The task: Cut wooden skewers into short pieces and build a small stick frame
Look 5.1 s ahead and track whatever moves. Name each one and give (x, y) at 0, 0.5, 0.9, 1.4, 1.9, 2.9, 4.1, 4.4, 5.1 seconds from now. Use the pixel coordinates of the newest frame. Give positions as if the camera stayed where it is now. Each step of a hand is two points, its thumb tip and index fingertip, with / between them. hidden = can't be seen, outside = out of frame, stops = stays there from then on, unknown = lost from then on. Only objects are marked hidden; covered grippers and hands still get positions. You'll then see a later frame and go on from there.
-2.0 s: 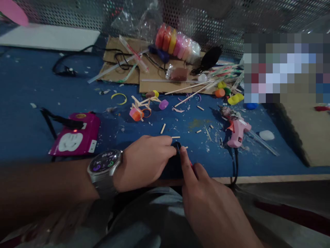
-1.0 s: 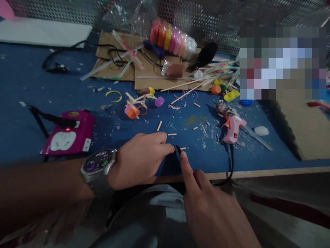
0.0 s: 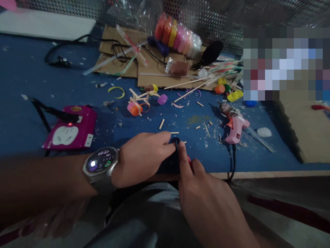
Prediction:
red and black utility knife: (180, 152) (188, 163) (187, 158) (185, 156) (185, 158) (185, 158) (212, 141) (202, 114) (206, 109)
thin wooden skewer segment: (181, 143) (181, 145) (181, 145) (181, 145) (181, 145) (181, 145) (180, 144) (178, 144) (177, 129)
left hand: (169, 155)/(166, 156) (176, 161)/(169, 154) (175, 159)/(171, 153) (178, 172)/(170, 152) (181, 175)/(170, 152) (182, 176)/(172, 152) (165, 150)/(165, 155) (169, 147)/(165, 150) (167, 127)/(167, 131)
right hand: (190, 180)/(178, 146) (202, 195)/(189, 156) (197, 188)/(187, 152) (193, 184)/(183, 149) (195, 192)/(185, 154) (196, 191)/(184, 155) (213, 155)/(204, 121) (201, 119)/(197, 110) (181, 134)/(185, 148)

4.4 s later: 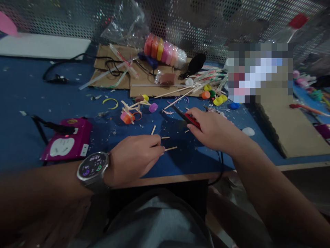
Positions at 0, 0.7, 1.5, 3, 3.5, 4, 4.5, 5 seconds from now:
thin wooden skewer segment: (170, 149) (166, 135) (166, 147) (167, 148) (167, 149) (166, 141) (164, 141) (162, 138)
left hand: (161, 152)/(158, 155) (157, 134)/(158, 138) (163, 147)/(160, 156) (164, 148)/(159, 160) (163, 149)/(160, 161) (160, 142)/(158, 149) (152, 144)/(153, 152) (151, 139)/(154, 145)
right hand: (190, 125)/(186, 116) (170, 139)/(175, 152) (167, 148)/(174, 162) (169, 150)/(183, 161) (170, 152)/(185, 161) (166, 144)/(174, 154) (170, 143)/(172, 151) (172, 136)/(169, 144)

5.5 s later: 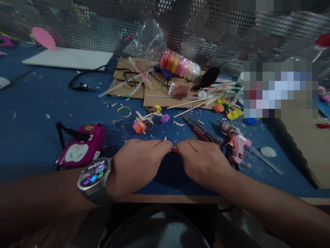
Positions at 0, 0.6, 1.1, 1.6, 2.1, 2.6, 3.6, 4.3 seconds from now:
red and black utility knife: (202, 132) (202, 132) (202, 132) (202, 132) (202, 132) (202, 132) (212, 157) (193, 180)
thin wooden skewer segment: (173, 149) (173, 147) (176, 150) (177, 150) (178, 148) (175, 151) (177, 157) (173, 156)
left hand: (160, 149)/(164, 156) (162, 146)/(164, 155) (170, 147)/(172, 152) (164, 152)/(168, 155) (173, 153)/(178, 146) (175, 150)/(179, 151) (173, 158)/(176, 160) (171, 157)/(170, 160)
right hand: (183, 149)/(180, 156) (178, 149)/(180, 157) (186, 135)/(178, 143) (191, 138)/(181, 149) (179, 148)/(177, 165) (175, 158)/(178, 174) (213, 166)/(207, 146) (203, 202)/(191, 171)

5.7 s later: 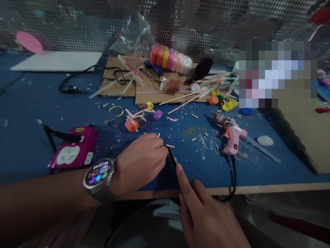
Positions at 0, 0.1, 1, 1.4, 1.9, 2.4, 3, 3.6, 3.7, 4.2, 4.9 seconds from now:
red and black utility knife: (176, 167) (176, 168) (177, 170) (178, 170) (182, 169) (178, 169) (177, 171) (182, 173) (183, 173) (178, 171) (177, 169)
right hand: (185, 199)/(179, 165) (186, 199)/(181, 165) (187, 201)/(179, 167) (190, 202)/(178, 168) (190, 197)/(183, 162) (189, 200)/(181, 164) (185, 202)/(178, 164) (189, 202)/(183, 164) (191, 201)/(186, 163) (184, 200)/(181, 163) (183, 197)/(180, 160)

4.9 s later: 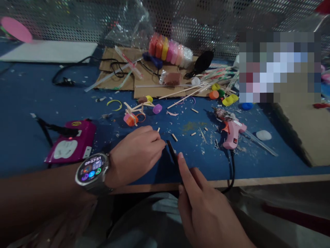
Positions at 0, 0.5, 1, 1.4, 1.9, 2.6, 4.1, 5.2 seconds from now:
right hand: (182, 190)/(179, 154) (182, 187)/(177, 153) (185, 190)/(179, 155) (185, 182)/(181, 149) (182, 184)/(177, 151) (185, 185)/(177, 153) (185, 191)/(178, 156) (181, 189)/(175, 155)

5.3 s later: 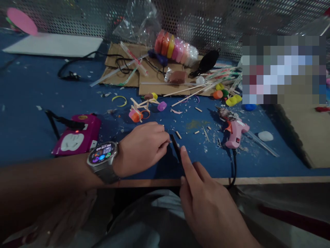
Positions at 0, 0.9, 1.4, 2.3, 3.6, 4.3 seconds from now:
red and black utility knife: (179, 155) (209, 120) (208, 110) stops
left hand: (168, 141)/(165, 146) (169, 136)/(177, 136) (173, 134)/(171, 119) (159, 134)/(167, 129) (165, 138)/(168, 134) (165, 138)/(167, 137)
right hand: (187, 179)/(182, 148) (202, 122)/(195, 113) (176, 130)/(174, 130) (182, 136)/(180, 138) (175, 134)/(175, 137) (175, 135)/(173, 138)

